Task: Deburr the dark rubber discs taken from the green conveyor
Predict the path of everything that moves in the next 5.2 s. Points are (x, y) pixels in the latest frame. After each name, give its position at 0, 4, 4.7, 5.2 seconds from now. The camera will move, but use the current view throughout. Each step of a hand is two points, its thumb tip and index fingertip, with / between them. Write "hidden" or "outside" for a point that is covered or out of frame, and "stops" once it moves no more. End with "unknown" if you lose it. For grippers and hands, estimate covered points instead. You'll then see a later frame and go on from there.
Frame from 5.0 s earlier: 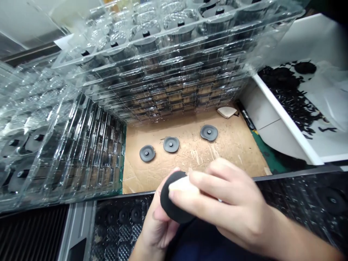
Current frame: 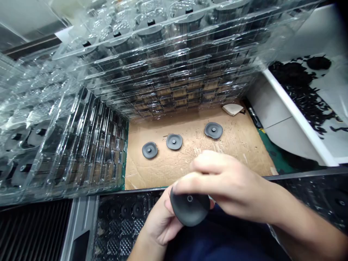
dark rubber disc: (190, 202) (176, 189) (175, 188) (182, 188)
white triangular sanding pad: hidden (202, 170) (183, 212) (190, 166)
left hand: (194, 201)/(200, 191) (173, 204)/(173, 167) (186, 196)/(177, 168) (180, 198)/(178, 168)
right hand: (192, 189)/(174, 199) (204, 170)/(194, 165) (187, 208)/(167, 204) (213, 179)/(192, 171)

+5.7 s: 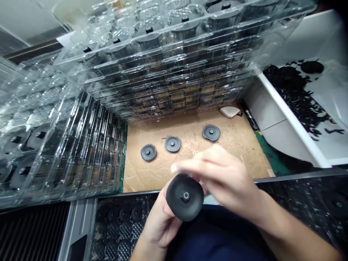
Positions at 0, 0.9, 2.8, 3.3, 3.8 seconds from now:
dark rubber disc: (185, 197) (180, 187) (189, 200) (183, 199) (177, 199)
white triangular sanding pad: (175, 168) (170, 189) (171, 199) (162, 196) (195, 154)
left hand: (185, 201)/(186, 173) (178, 198)/(176, 167) (197, 205)/(193, 178) unknown
right hand: (195, 171)/(175, 172) (198, 183)/(176, 182) (189, 215)/(169, 209) (182, 199)/(164, 202) (197, 158)/(187, 155)

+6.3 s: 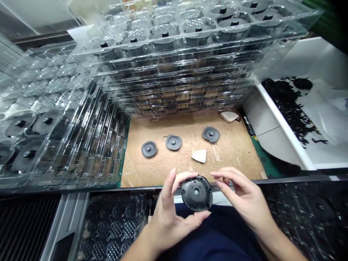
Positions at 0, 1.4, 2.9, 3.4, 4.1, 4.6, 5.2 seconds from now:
dark rubber disc: (196, 194) (197, 244) hidden hidden hidden hidden hidden
white triangular sanding pad: (200, 156) (200, 156) (200, 156) (200, 156) (199, 153) (195, 160) (171, 189)
dark rubber disc: hidden hidden hidden (246, 188) (178, 174) (172, 171) (173, 178)
left hand: (203, 213)/(172, 172) (200, 239)/(179, 237) unknown
right hand: (216, 181)/(209, 177) (211, 195)/(209, 195) (347, 5)/outside (235, 187)/(222, 155) (195, 180)/(194, 154) (193, 162)/(188, 159) (178, 185)/(164, 180)

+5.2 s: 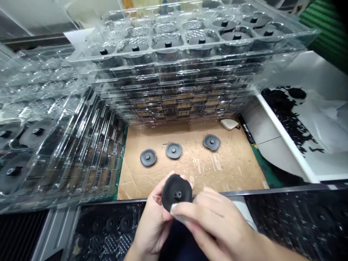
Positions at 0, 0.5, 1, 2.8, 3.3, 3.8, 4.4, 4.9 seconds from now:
white triangular sanding pad: (177, 212) (200, 190) (177, 193) (204, 186) (196, 205) (199, 170) (206, 185) (201, 220)
dark rubber disc: (177, 194) (198, 208) (195, 213) (206, 215) (199, 210) (194, 207) (191, 200) (187, 201)
left hand: (181, 205)/(180, 173) (191, 221)/(195, 182) (185, 219)/(189, 185) (196, 223)/(204, 193) unknown
right hand: (185, 205)/(168, 199) (216, 212)/(195, 201) (201, 192)/(180, 196) (212, 179)/(203, 176) (210, 222)/(191, 226) (207, 177)/(192, 179) (212, 187)/(199, 173) (208, 218)/(190, 213)

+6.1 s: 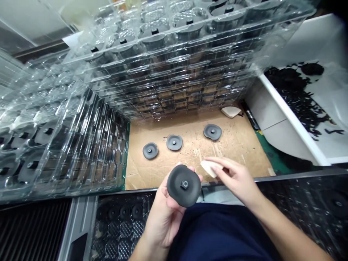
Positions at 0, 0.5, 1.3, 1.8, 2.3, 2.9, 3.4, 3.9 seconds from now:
white triangular sanding pad: (210, 167) (169, 174) (205, 175) (193, 178) (168, 185) (202, 171) (178, 186) (186, 177)
dark rubber disc: (184, 186) (181, 181) (183, 193) (190, 197) (187, 195) (181, 188) (183, 185) (183, 191)
left hand: (178, 199)/(181, 163) (183, 190)/(181, 164) (170, 205)/(183, 170) (179, 202)/(196, 175) (177, 197)/(190, 177) (163, 194)/(180, 170) (184, 193)/(182, 169) (186, 191)/(186, 168)
right hand: (211, 167)/(203, 162) (187, 189)/(171, 178) (209, 170)/(201, 168) (196, 179)/(181, 189) (191, 178)/(171, 184) (205, 168)/(198, 163) (181, 190)/(166, 186) (202, 183)/(182, 188)

